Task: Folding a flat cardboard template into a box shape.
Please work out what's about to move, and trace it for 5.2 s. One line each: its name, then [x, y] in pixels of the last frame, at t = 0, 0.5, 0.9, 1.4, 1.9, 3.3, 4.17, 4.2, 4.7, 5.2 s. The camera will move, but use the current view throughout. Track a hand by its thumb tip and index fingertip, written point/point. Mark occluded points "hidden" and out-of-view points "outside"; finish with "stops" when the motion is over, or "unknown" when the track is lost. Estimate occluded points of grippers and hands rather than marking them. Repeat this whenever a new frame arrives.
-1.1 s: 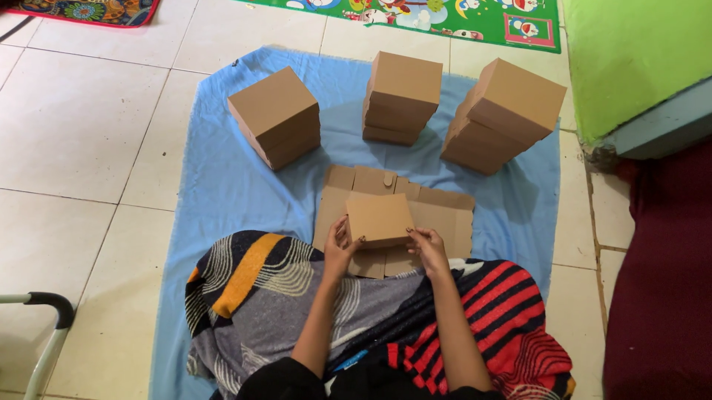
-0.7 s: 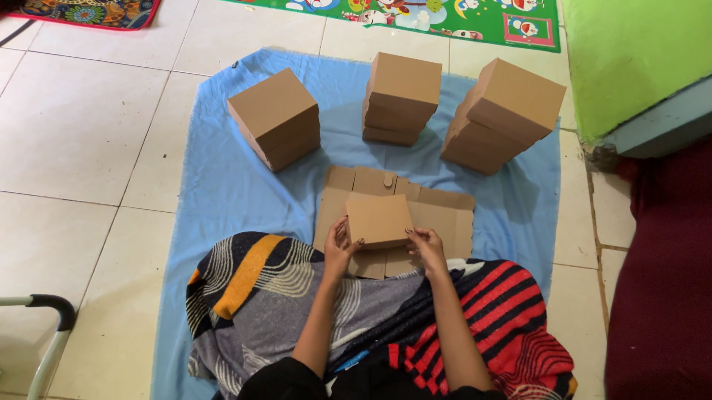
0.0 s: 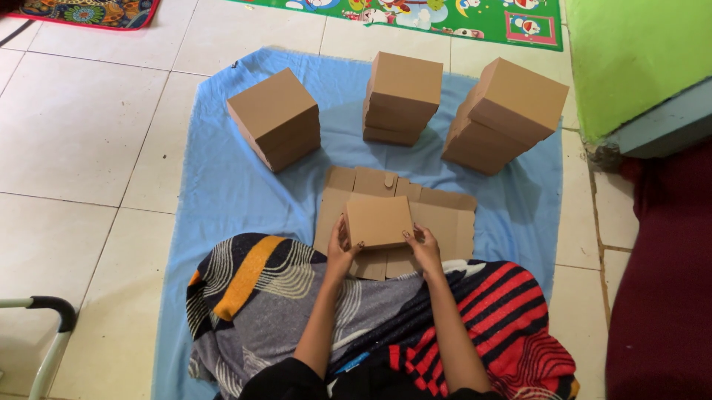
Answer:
folded brown cardboard box: [379, 222] [380, 223] [379, 222] [378, 221] [379, 220] [253, 90] [258, 89] stops
left hand: [366, 244]/[344, 215] [366, 233]/[342, 209] [365, 233]/[345, 208] [362, 232]/[346, 208] [363, 229]/[349, 207] [235, 103]/[208, 103] [270, 185]/[246, 183] [283, 195]/[257, 192] [343, 231]/[316, 218] [361, 264]/[324, 227]
right hand: [404, 234]/[415, 225] [408, 229]/[417, 211] [403, 228]/[410, 211] [404, 228]/[409, 211] [405, 227]/[411, 213] [409, 223]/[402, 216] [426, 227]/[437, 222] [429, 229]/[442, 224] [406, 263]/[427, 237] [384, 272]/[396, 232]

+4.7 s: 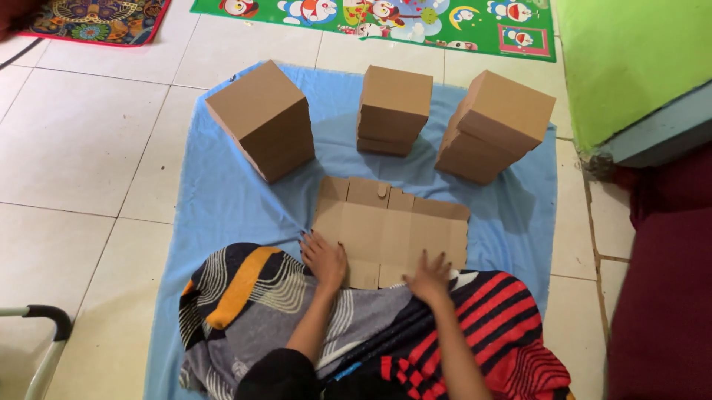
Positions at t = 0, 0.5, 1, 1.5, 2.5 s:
left hand: [341, 245]/[314, 231] [359, 278]/[322, 240] [347, 289]/[327, 239] stops
right hand: [404, 277]/[424, 251] [381, 286]/[394, 246] [384, 292]/[393, 247] stops

